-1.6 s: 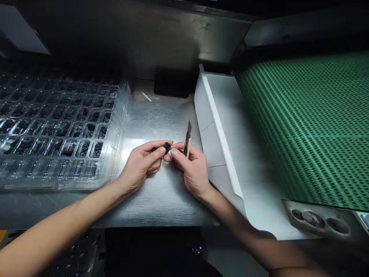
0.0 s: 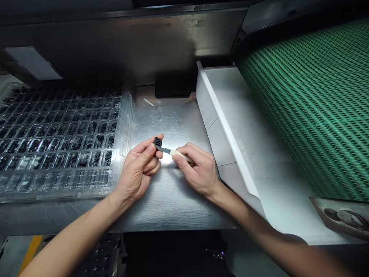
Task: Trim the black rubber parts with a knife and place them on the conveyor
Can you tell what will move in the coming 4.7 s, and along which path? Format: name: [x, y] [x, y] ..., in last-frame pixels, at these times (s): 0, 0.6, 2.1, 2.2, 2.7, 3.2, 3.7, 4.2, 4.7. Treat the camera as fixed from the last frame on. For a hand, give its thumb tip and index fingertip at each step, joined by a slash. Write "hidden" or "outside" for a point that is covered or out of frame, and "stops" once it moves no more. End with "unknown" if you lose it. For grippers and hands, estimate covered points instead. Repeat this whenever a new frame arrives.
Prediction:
utility knife with cream handle: [172, 152] [183, 143] [180, 155] [182, 154] [195, 155] [203, 140] [200, 141] [200, 146] [204, 143]
left hand: [157, 143]/[162, 135] [161, 145]/[167, 139] [4, 147]/[22, 139] [4, 141]/[33, 136] [185, 143]/[193, 146] [178, 157]/[187, 143] [178, 151]/[181, 141] [177, 149]/[180, 149] [184, 159]/[182, 147]
right hand: [173, 154]/[175, 158] [183, 146]/[180, 152] [168, 161]/[172, 162] [170, 160]/[173, 161] [174, 162]/[179, 151] [184, 150]/[186, 151] [184, 150]/[183, 156] [184, 152]/[185, 159] [183, 149]/[183, 155]

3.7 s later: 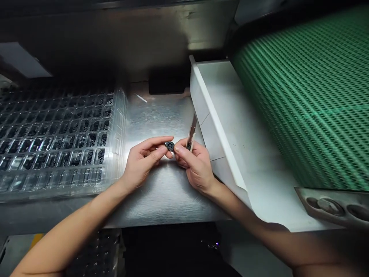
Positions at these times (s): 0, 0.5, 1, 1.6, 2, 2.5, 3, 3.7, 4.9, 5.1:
utility knife with cream handle: [191, 136] [191, 141] [194, 138] [173, 144] [170, 146] [170, 145] [170, 145] [171, 143] [174, 149] [173, 148]
small black rubber part: [170, 145] [170, 151] [173, 152] [157, 138] [152, 135] [152, 136] [152, 136] [153, 136] outside hidden
left hand: [169, 147]/[172, 137] [168, 144]/[171, 145] [174, 154]/[174, 143] [157, 140]/[156, 131] [152, 138]/[151, 128] [151, 138]/[150, 129] [151, 139]/[150, 129] [153, 138]/[153, 130] outside/[8, 152] [13, 166]/[24, 157]
right hand: [176, 145]/[175, 152] [175, 147]/[177, 154] [174, 144]/[175, 150] [173, 144]/[173, 154] [169, 146]/[173, 153] [169, 146]/[172, 152] [169, 146]/[172, 153] [171, 142]/[173, 150] [162, 156]/[168, 156] [163, 156]/[168, 156]

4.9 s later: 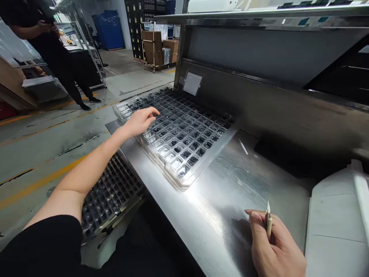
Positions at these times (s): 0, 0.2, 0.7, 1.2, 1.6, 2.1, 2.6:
utility knife with cream handle: [269, 221] [268, 218] [269, 221] [301, 252] [265, 226] [261, 229] [270, 230]
small black rubber part: hidden hidden hidden [245, 186] [253, 207] stops
small black rubber part: hidden hidden hidden [233, 180] [239, 200] [239, 203] [236, 207]
left hand: [155, 119]/[159, 116] [153, 122]/[157, 121] [156, 98]/[160, 101] [242, 155]/[265, 169] [251, 166]/[276, 187] [249, 166]/[279, 191] [243, 169]/[278, 195]
right hand: [250, 212]/[246, 215] [252, 213]/[247, 215] [252, 212]/[247, 216] [273, 226]/[267, 222] [250, 212]/[255, 205] [249, 215]/[253, 207] [255, 215]/[252, 210]

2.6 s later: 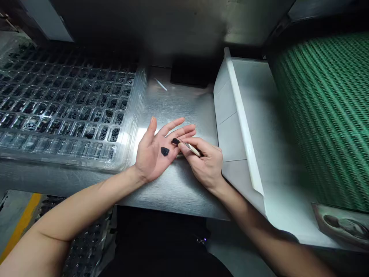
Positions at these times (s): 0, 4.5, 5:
utility knife with cream handle: [192, 148] hidden [196, 137]

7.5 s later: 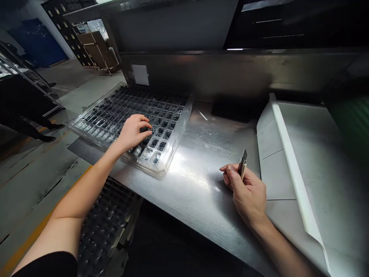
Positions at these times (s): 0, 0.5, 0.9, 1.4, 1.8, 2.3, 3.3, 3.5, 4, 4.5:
utility knife with cream handle: [243, 165] [238, 165] [235, 166] [234, 168] [233, 168] [232, 168] [231, 171] [232, 169] [266, 168] [240, 160]
left hand: [151, 130]/[151, 129] [152, 127]/[153, 129] [154, 129]/[153, 130] [151, 126]/[152, 128] [147, 128]/[153, 127] [145, 129]/[152, 129] [140, 130]/[150, 129] [146, 132]/[155, 126] [229, 195]/[226, 192] [234, 201]/[222, 198]
right hand: [227, 165]/[221, 171] [224, 165]/[219, 173] [223, 166]/[217, 173] [222, 167]/[216, 174] [221, 168]/[216, 174] [219, 169]/[215, 174] [219, 170]/[215, 176] [220, 169]/[215, 175] [247, 166]/[235, 170] [229, 163]/[231, 158]

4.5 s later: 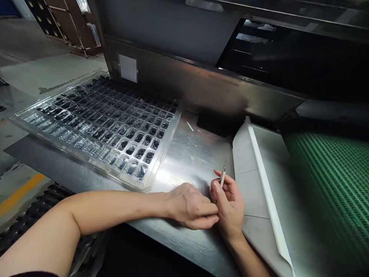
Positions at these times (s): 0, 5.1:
utility knife with cream handle: [223, 177] [208, 173]
left hand: [218, 220]/[205, 215] [160, 113]/[159, 111]
right hand: [215, 180]/[214, 173] [207, 183]/[197, 172]

